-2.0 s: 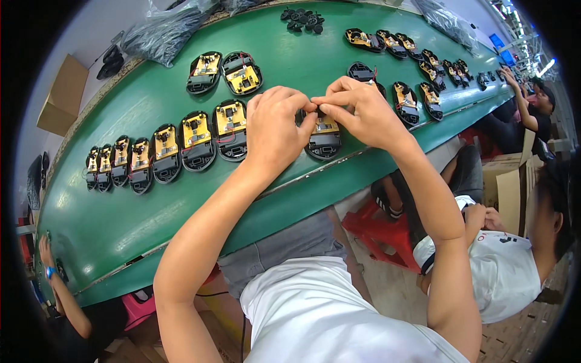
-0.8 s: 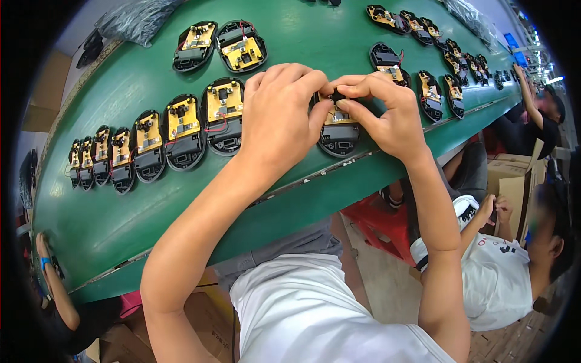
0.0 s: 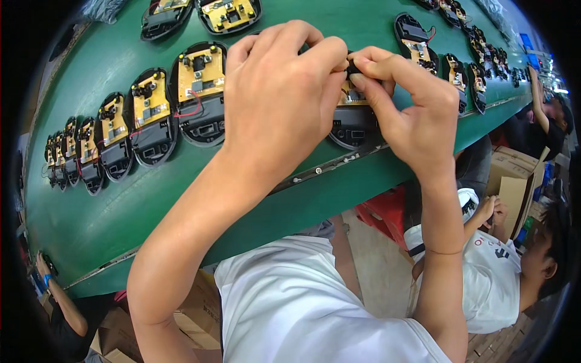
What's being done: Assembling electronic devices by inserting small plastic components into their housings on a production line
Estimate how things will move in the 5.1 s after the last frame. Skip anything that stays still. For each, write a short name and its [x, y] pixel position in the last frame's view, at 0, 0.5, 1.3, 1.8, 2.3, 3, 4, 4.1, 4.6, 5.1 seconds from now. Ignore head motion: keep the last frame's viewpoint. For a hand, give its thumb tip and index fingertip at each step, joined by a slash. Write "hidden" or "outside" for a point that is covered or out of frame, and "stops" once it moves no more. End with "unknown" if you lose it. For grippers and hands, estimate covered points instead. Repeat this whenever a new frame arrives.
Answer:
black mouse base with yellow circuit board: [167, 15] [167, 15] [167, 15] [167, 15] [167, 15] [167, 15] hidden hidden hidden [46, 197]
black mouse base with yellow circuit board: [229, 11] [229, 11] [229, 11] [229, 11] [229, 11] [229, 11] [229, 4] [197, 2] [64, 98] [62, 208]
black mouse base with yellow circuit board: [352, 107] [353, 102] [353, 100] [356, 98] [350, 99] [362, 100] [366, 94] stops
small black scroll wheel: [351, 67] [352, 66] [349, 63] [351, 64] [348, 70] [356, 67] [378, 63] stops
left hand: [337, 75]/[330, 64] [343, 59]/[338, 54] [332, 69]/[326, 60] [331, 76]/[332, 64] [318, 80]/[323, 67] [334, 77]/[337, 64] [242, 35]/outside [211, 35]/outside [83, 103]/[79, 60] [52, 202]/[41, 181]
right hand: [359, 80]/[365, 66] [363, 64]/[365, 56] [360, 70]/[354, 62] [368, 70]/[362, 52] [362, 75]/[369, 64] [367, 81]/[364, 58] outside outside outside outside

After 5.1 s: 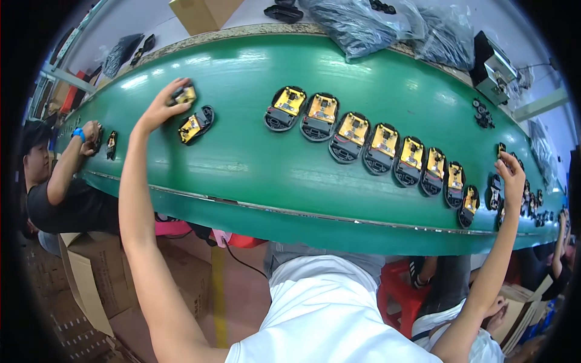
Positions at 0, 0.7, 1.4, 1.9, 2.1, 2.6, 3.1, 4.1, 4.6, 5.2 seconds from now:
black mouse base with yellow circuit board: [183, 95] [157, 127] [194, 114] stops
black mouse base with yellow circuit board: [112, 145] [112, 145] [146, 166] [163, 136] [191, 129] stops
black mouse base with yellow circuit board: [285, 109] [285, 109] [285, 109] [285, 109] [285, 109] [285, 109] [285, 109] [275, 88] [250, 69] [236, 75]
black mouse base with yellow circuit board: [320, 116] [320, 116] [320, 116] [320, 116] [320, 116] [320, 116] [320, 116] [301, 99] [271, 79] [256, 83]
black mouse base with yellow circuit board: [350, 137] [350, 137] [350, 137] [350, 137] [350, 137] [350, 137] [350, 137] [317, 120] [275, 99] [269, 103]
black mouse base with yellow circuit board: [381, 149] [381, 149] [381, 149] [381, 149] [381, 149] hidden hidden [343, 124] [321, 119] [296, 116]
black mouse base with yellow circuit board: [409, 162] [409, 162] [409, 162] [409, 162] [409, 162] [409, 162] [410, 156] [358, 136] [328, 127] [328, 130]
black mouse base with yellow circuit board: [433, 172] [433, 172] [433, 172] [433, 172] [433, 172] [433, 172] [433, 172] [410, 156] [366, 137] [366, 137]
black mouse base with yellow circuit board: [454, 184] [454, 184] [454, 184] [454, 184] [454, 184] [454, 184] [459, 177] [446, 164] [414, 153] [415, 153]
black mouse base with yellow circuit board: [468, 206] [468, 206] [468, 206] [468, 206] [468, 206] [468, 206] [472, 196] [474, 182] stops
small black scroll wheel: [500, 158] hidden hidden [488, 187] [496, 194] hidden hidden hidden hidden [436, 150]
left hand: [186, 106]/[186, 79] [157, 136]/[163, 113] [150, 181]/[155, 148] [161, 131]/[155, 134] [158, 125]/[157, 117] [390, 178]/[422, 145] [402, 185]/[426, 154] [391, 175]/[420, 153] [326, 144]/[351, 107] [233, 87]/[234, 66]
right hand: [501, 161]/[500, 154] [508, 176]/[508, 166] [510, 184]/[510, 174] [488, 195]/[490, 183] [498, 202]/[500, 190] [459, 203]/[465, 192] [450, 195]/[455, 185] [434, 178]/[436, 165] [415, 157]/[417, 142] [436, 156]/[439, 139]

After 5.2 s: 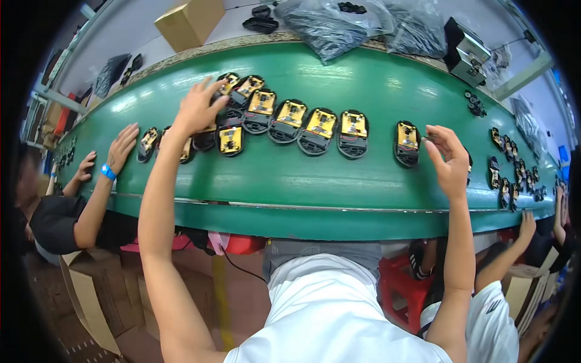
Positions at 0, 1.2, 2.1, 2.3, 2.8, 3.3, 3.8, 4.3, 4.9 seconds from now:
black mouse base with yellow circuit board: [353, 133] [353, 133] [353, 133] [353, 133] [353, 133] [353, 133] [353, 133] [352, 142] [356, 163]
small black scroll wheel: [427, 138] [437, 116] [411, 129] [409, 126] [408, 128] [410, 130] stops
pile of black scroll wheels: [475, 103] [475, 103] [475, 103] [475, 103] [475, 103] [475, 103] [472, 102] [470, 100] [417, 83]
left hand: [223, 97]/[223, 77] [430, 115]/[425, 114] [403, 129]/[403, 122] [403, 130]/[402, 123] [403, 130]/[401, 124] [404, 131]/[403, 128] [370, 132]/[384, 109] [359, 182]/[373, 142] [369, 194]/[377, 154]
right hand: [428, 144]/[428, 128] [433, 123]/[437, 108] [413, 132]/[414, 123] [412, 132]/[415, 125] [410, 129]/[410, 127] [410, 133]/[409, 132] [467, 105]/[470, 94] [458, 97]/[469, 88] [407, 79]/[410, 78]

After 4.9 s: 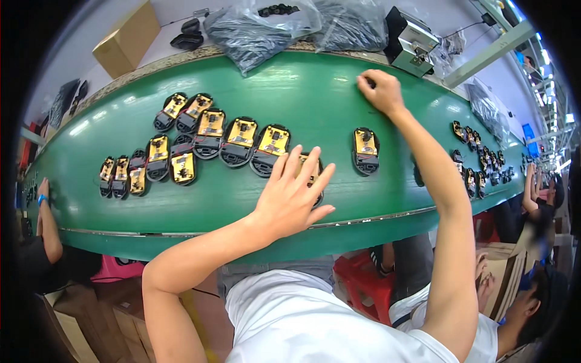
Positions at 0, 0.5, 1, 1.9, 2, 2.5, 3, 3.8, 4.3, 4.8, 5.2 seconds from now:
black mouse base with yellow circuit board: [309, 177] [310, 182] [309, 182] [324, 170] [324, 170] [324, 170] [324, 170] [323, 177] stops
pile of black scroll wheels: [370, 83] [310, 110] [325, 111] stops
small black scroll wheel: hidden hidden hidden [389, 136] [387, 141] [376, 153] [326, 197] [340, 161] [329, 160] [325, 159] [322, 160]
left hand: [326, 205]/[329, 165] [301, 188]/[308, 171] [288, 186]/[304, 174] [96, 181]/[120, 144] [95, 217]/[112, 181] [237, 198]/[243, 182] [320, 197]/[326, 193] [300, 187]/[325, 173] [299, 186]/[328, 170] [296, 186]/[325, 173] [292, 180]/[322, 169]
right hand: [359, 79]/[362, 78] [300, 122]/[295, 101] [344, 167]/[339, 151] [401, 137]/[387, 120] [402, 145]/[386, 128] [387, 157]/[384, 138] [324, 207]/[332, 192] [342, 169]/[345, 154] [332, 165]/[334, 153] [332, 164]/[334, 151] [327, 165]/[328, 155]

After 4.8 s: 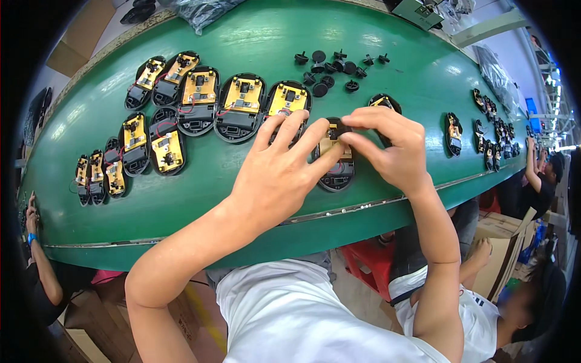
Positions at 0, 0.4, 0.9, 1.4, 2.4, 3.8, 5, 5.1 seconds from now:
black mouse base with yellow circuit board: [288, 107] [288, 107] hidden hidden [296, 112] [289, 125] [297, 117] [298, 117]
small black scroll wheel: hidden hidden hidden hidden [351, 84] [329, 88] [304, 88] [305, 88]
left hand: [300, 166]/[337, 148] [294, 159]/[334, 142] [323, 133]/[320, 124] [324, 134]/[322, 125] [287, 123]/[299, 107] [316, 88]/[317, 81] [292, 93]/[290, 83] [292, 92]/[290, 82]
right hand: [346, 136]/[349, 119] [339, 137]/[340, 124] [340, 137]/[343, 125] [336, 133]/[339, 124] [353, 90]/[360, 80] [330, 95]/[324, 73] [298, 97]/[301, 81] [300, 98]/[305, 83]

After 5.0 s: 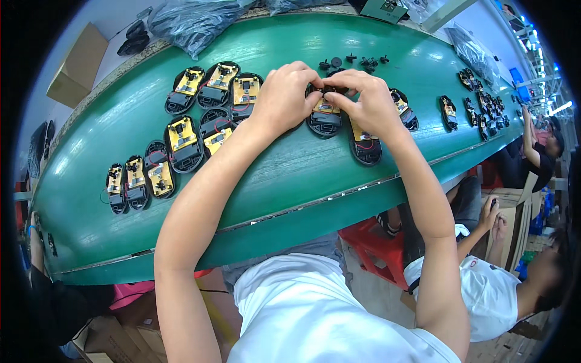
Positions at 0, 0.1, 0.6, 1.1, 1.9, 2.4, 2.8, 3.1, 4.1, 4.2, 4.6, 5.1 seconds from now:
small black scroll wheel: hidden hidden hidden hidden [347, 88] [308, 66] [301, 78] [295, 85] [298, 89] [298, 89] [298, 89] hidden
small black scroll wheel: hidden hidden hidden hidden hidden hidden hidden hidden hidden [356, 61] [349, 61] [317, 62]
left hand: [319, 94]/[316, 86] [319, 93]/[316, 85] [317, 97]/[312, 88] [319, 95]/[316, 89] [285, 102]/[293, 93] [312, 59]/[309, 66] [286, 84]/[282, 71] [291, 93]/[284, 83] [277, 86]/[280, 73] [270, 90]/[273, 78] [267, 96]/[271, 86] [307, 63]/[311, 62]
right hand: [327, 96]/[326, 83] [328, 96]/[329, 85] [330, 92]/[330, 84] [330, 94]/[334, 85] [349, 96]/[346, 84] [305, 72]/[312, 55] [301, 82]/[304, 67] [300, 90]/[300, 78] [336, 67]/[341, 56] [356, 63]/[363, 54] [354, 64]/[354, 59] [315, 70]/[321, 59]

